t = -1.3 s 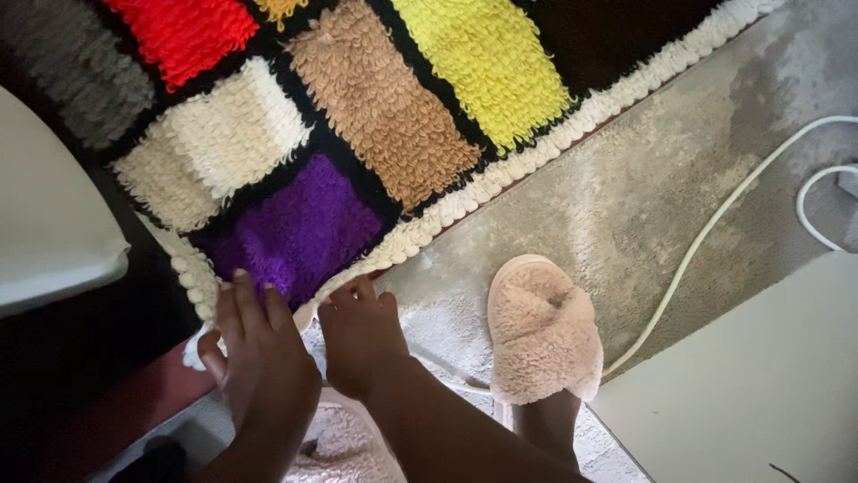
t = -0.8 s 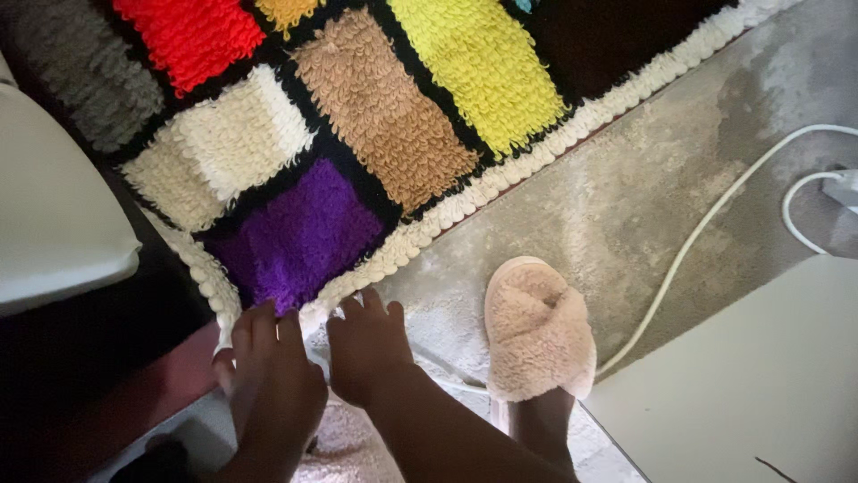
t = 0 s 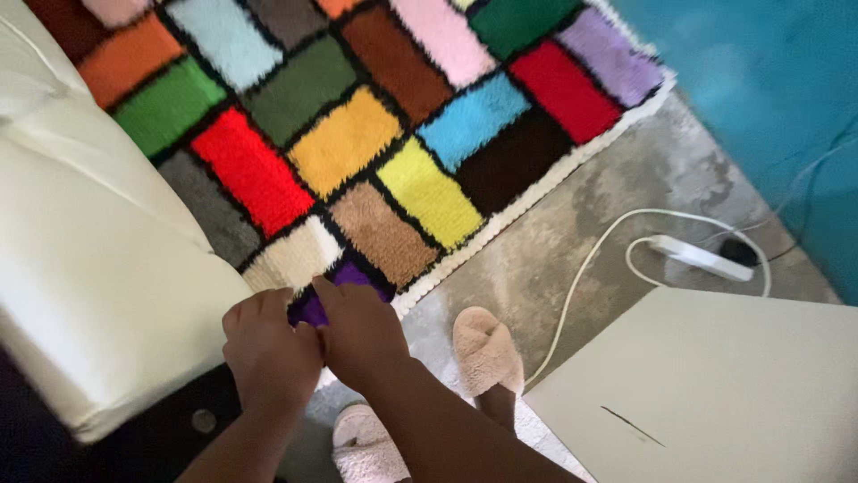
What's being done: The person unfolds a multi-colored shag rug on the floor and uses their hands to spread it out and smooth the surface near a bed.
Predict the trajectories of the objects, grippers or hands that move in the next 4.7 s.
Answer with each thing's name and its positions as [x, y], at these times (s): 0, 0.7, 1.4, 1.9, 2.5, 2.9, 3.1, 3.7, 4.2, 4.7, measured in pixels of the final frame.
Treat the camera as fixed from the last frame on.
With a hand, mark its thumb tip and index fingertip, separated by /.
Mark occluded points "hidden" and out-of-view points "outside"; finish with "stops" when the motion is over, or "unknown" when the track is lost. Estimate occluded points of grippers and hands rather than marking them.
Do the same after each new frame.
multi-colored shag rug: [355, 134] [355, 134] [355, 134] [355, 134] [448, 149] [468, 156] [474, 152] [476, 159] [459, 166] [422, 172]
left hand: [302, 326]/[288, 292] [128, 298]/[108, 240] [369, 143]/[361, 120] [525, 157]/[520, 146] [502, 224]/[495, 213] [493, 223]/[494, 221] [499, 227]/[498, 221] [517, 239]/[501, 225] [485, 241]/[482, 239] [425, 292]/[419, 273]
right hand: [315, 331]/[317, 278] [135, 335]/[161, 227] [420, 166]/[430, 133] [552, 185]/[551, 161] [525, 223]/[516, 206] [529, 220]/[522, 207] [529, 217]/[524, 208] [533, 224]/[533, 220] [521, 233]/[519, 210] [495, 263]/[498, 238]

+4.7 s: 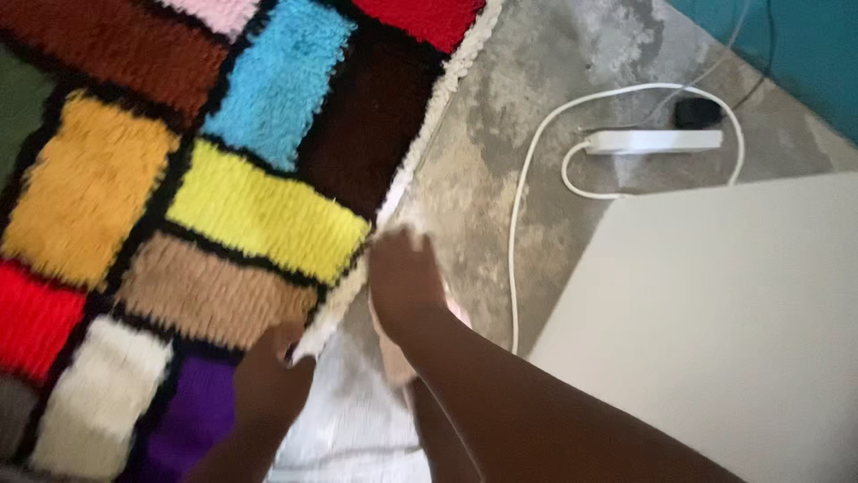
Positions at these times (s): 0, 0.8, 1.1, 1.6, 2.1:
multi-colored shag rug: [201, 195] [241, 286] [251, 289] [255, 294] [246, 296]
left hand: [312, 353]/[296, 329] [324, 370]/[316, 348] [343, 358]/[312, 347] [345, 350]/[321, 344] [350, 345]/[317, 352]
right hand: [388, 276]/[381, 236] [366, 325]/[353, 308] [356, 316]/[335, 292] [344, 343]/[330, 311] [334, 332]/[337, 312]

